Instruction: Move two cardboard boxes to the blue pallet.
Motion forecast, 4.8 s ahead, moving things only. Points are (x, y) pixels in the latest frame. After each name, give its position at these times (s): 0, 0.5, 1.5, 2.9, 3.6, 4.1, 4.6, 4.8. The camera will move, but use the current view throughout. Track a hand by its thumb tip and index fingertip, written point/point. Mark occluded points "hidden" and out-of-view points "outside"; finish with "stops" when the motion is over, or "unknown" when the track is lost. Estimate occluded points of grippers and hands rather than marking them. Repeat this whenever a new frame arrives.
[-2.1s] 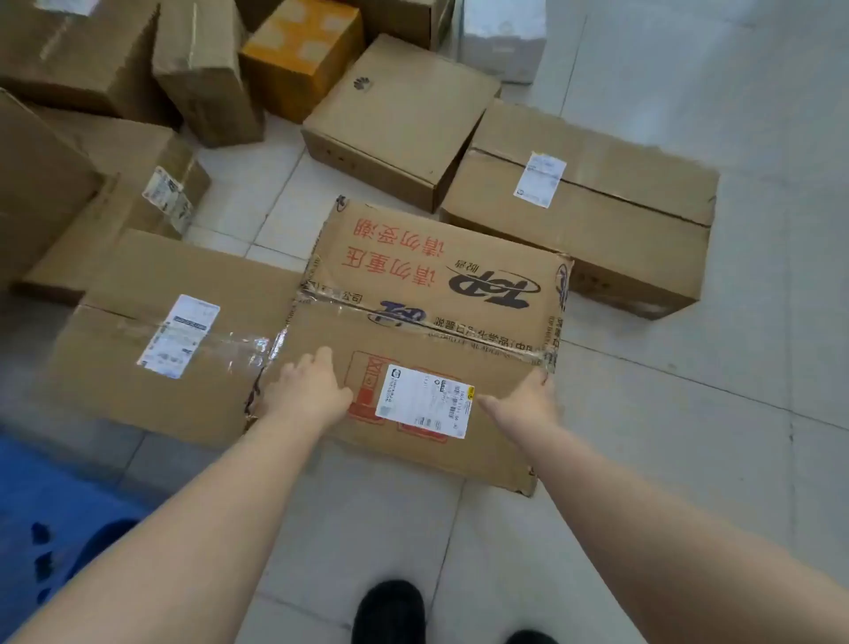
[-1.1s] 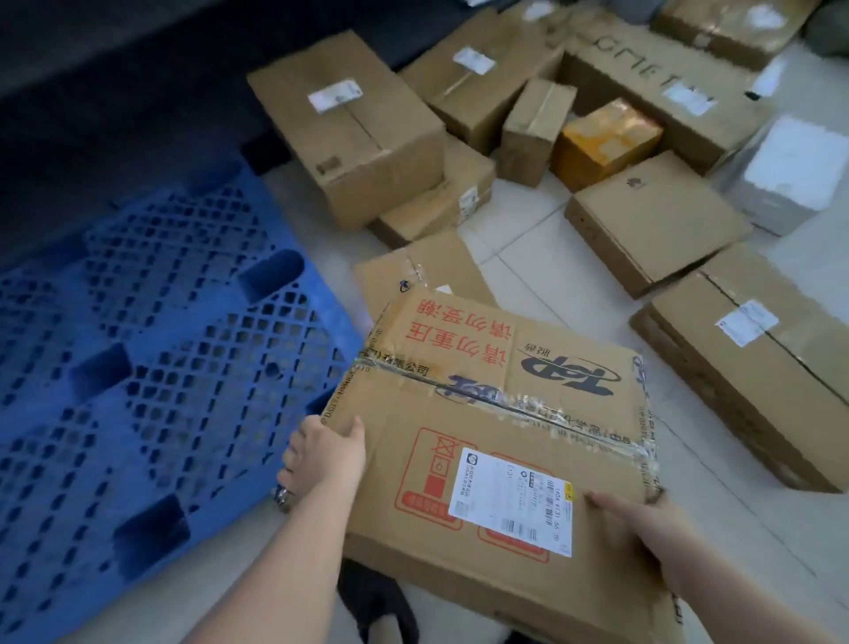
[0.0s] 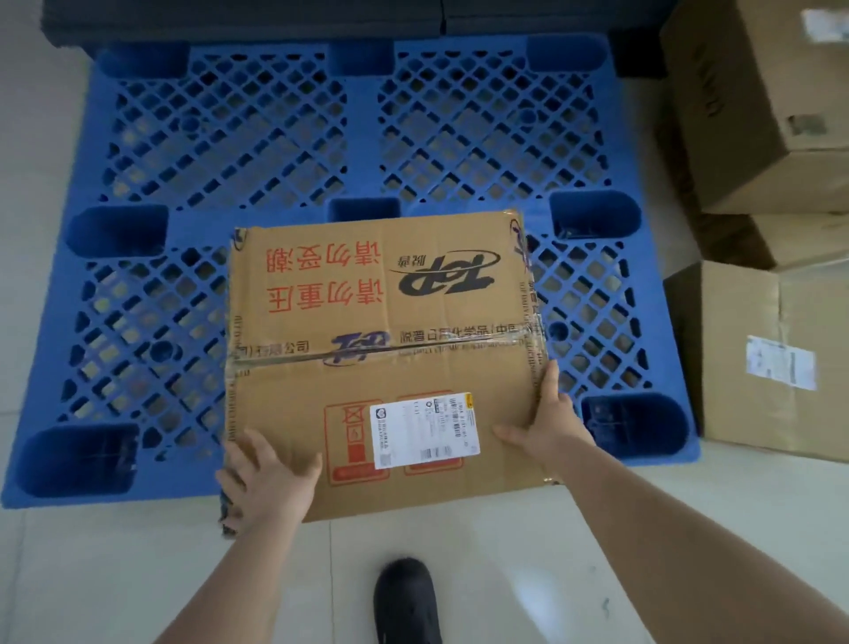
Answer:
cardboard box with TOP logo and red text: (387, 365) (232, 394) stops
small square cardboard box with white label: (776, 361) (776, 361) (821, 373) (655, 344) (668, 276) stops
large cardboard box with QR code: (769, 93) (769, 93) (769, 93) (769, 93) (769, 93) (730, 116) (739, 138) (749, 160)
left hand: (317, 451)/(239, 427) (634, 398)/(609, 360) (776, 369)/(706, 358) (678, 368)/(682, 372) outside/(847, 146) (795, 88)/(743, 103) (784, 56)/(739, 63) (817, 53)/(770, 63)
right hand: (495, 426)/(557, 357) (693, 392)/(704, 381) outside (767, 373)/(751, 360) outside outside outside outside

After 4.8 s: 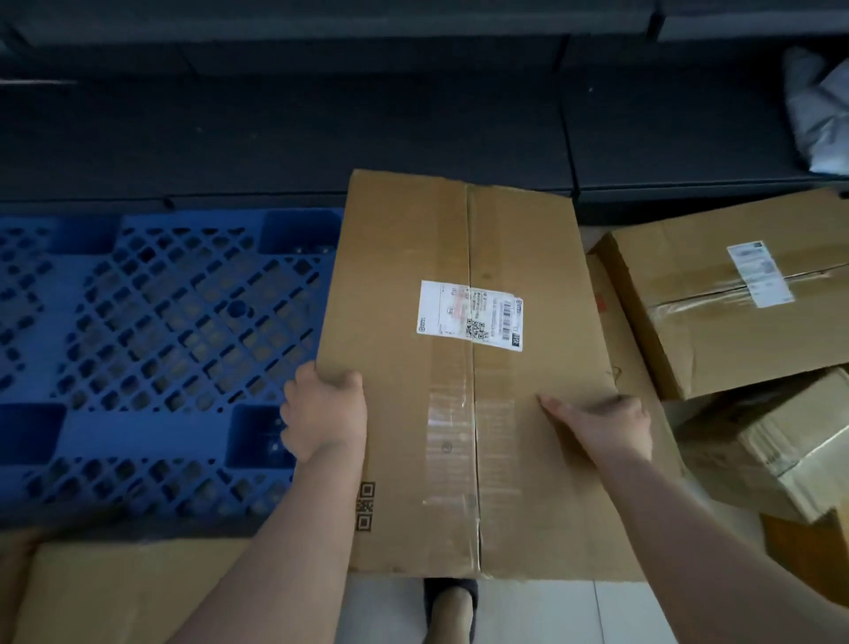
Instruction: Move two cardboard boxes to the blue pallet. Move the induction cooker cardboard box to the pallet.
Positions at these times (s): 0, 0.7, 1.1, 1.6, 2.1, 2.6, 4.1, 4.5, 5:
large cardboard box with QR code: (475, 372) hidden hidden outside outside outside outside stops

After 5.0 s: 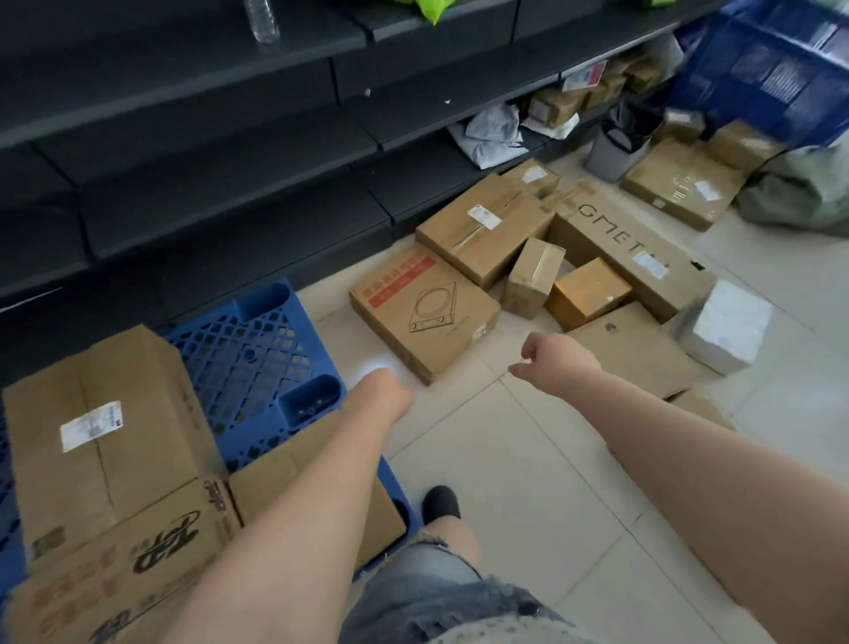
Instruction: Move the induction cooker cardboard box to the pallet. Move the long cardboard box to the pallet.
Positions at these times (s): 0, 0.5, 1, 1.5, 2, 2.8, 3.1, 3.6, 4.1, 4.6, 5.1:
induction cooker cardboard box: (424, 308) (424, 308) (424, 308) (421, 311) (408, 305) (257, 324) (258, 373) (248, 375) (238, 372) stops
left hand: (394, 391)/(395, 400) (419, 278)/(419, 286) (450, 284)/(453, 284) (422, 334)/(408, 347) (398, 336)/(383, 351) (211, 387)/(184, 402) (239, 443)/(234, 448) (248, 442)/(238, 442) (212, 394)/(211, 387) (428, 313)/(425, 308) (737, 316)/(722, 315)
right hand: (508, 361)/(522, 352) (509, 238)/(520, 234) (501, 229)/(503, 230) (469, 304)/(485, 292) (459, 304)/(476, 295) (317, 341)/(343, 331) (307, 391)/(334, 380) (313, 389)/(320, 363) (295, 326)/(298, 311) (515, 298)/(525, 285) (826, 356)/(832, 357)

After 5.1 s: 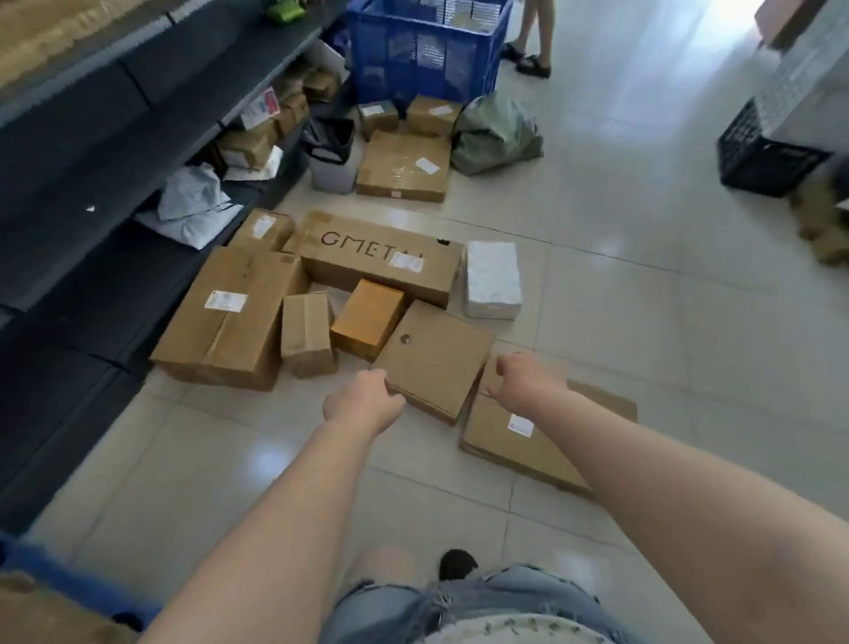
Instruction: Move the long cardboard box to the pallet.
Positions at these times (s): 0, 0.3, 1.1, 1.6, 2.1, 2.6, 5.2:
long taped cardboard box: (544, 428) (544, 428) (558, 416) (546, 434) (568, 383) (339, 513) outside
left hand: (394, 391)/(390, 388) (462, 359)/(454, 357) (511, 399)/(492, 395) (494, 403)/(466, 398) (477, 360)/(448, 368) outside outside
right hand: (485, 381)/(496, 370) (573, 385)/(582, 387) (601, 428)/(628, 436) (604, 448)/(640, 468) (656, 386)/(704, 401) (503, 369)/(541, 314) outside

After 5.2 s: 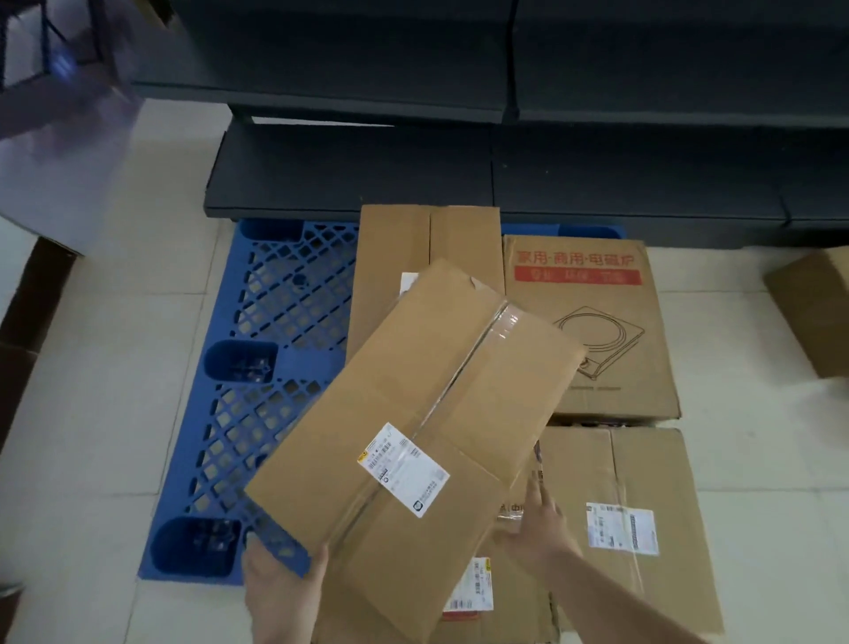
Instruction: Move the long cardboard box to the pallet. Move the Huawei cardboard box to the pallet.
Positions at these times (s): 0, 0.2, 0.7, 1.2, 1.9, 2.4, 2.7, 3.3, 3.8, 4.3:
long taped cardboard box: (418, 445) (418, 440) (424, 421) (432, 301) (443, 276) stops
left hand: (323, 552)/(266, 536) (310, 475)/(235, 472) (329, 452)/(265, 450) (374, 387)/(327, 373) (389, 418)/(348, 403) (645, 498)/(618, 467) outside outside outside outside
right hand: (490, 529)/(534, 474) (461, 558)/(511, 533) (450, 511)/(476, 498) (486, 360)/(525, 328) (509, 414)/(534, 379) outside outside unknown

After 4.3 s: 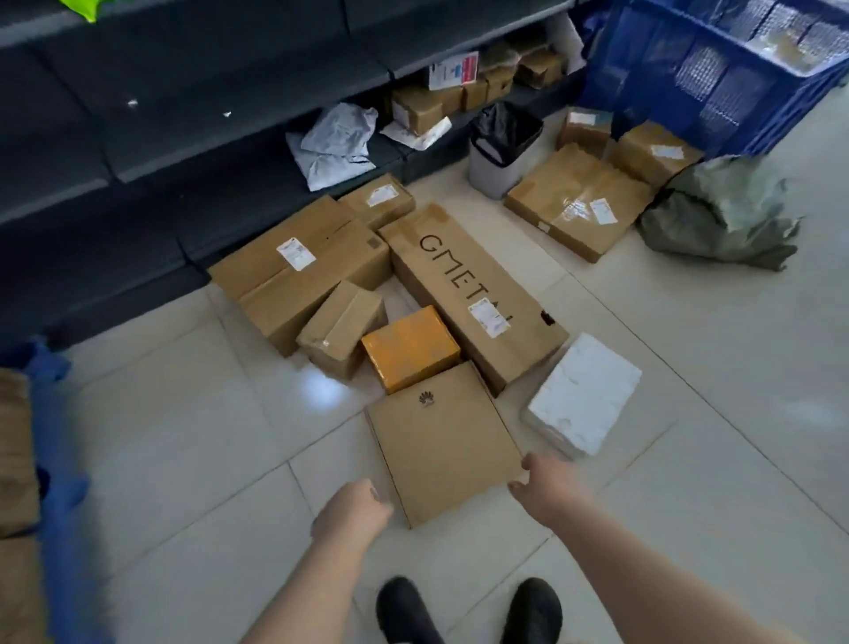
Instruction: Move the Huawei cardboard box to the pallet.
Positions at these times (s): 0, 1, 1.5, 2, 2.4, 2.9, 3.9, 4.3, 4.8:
Huawei cardboard box: (444, 441) (431, 454) outside hidden hidden hidden outside outside outside
left hand: (379, 503)/(377, 510) (392, 491)/(363, 511) outside unknown
right hand: (511, 478)/(524, 464) (474, 443)/(502, 425) (298, 588)/(358, 484) unknown

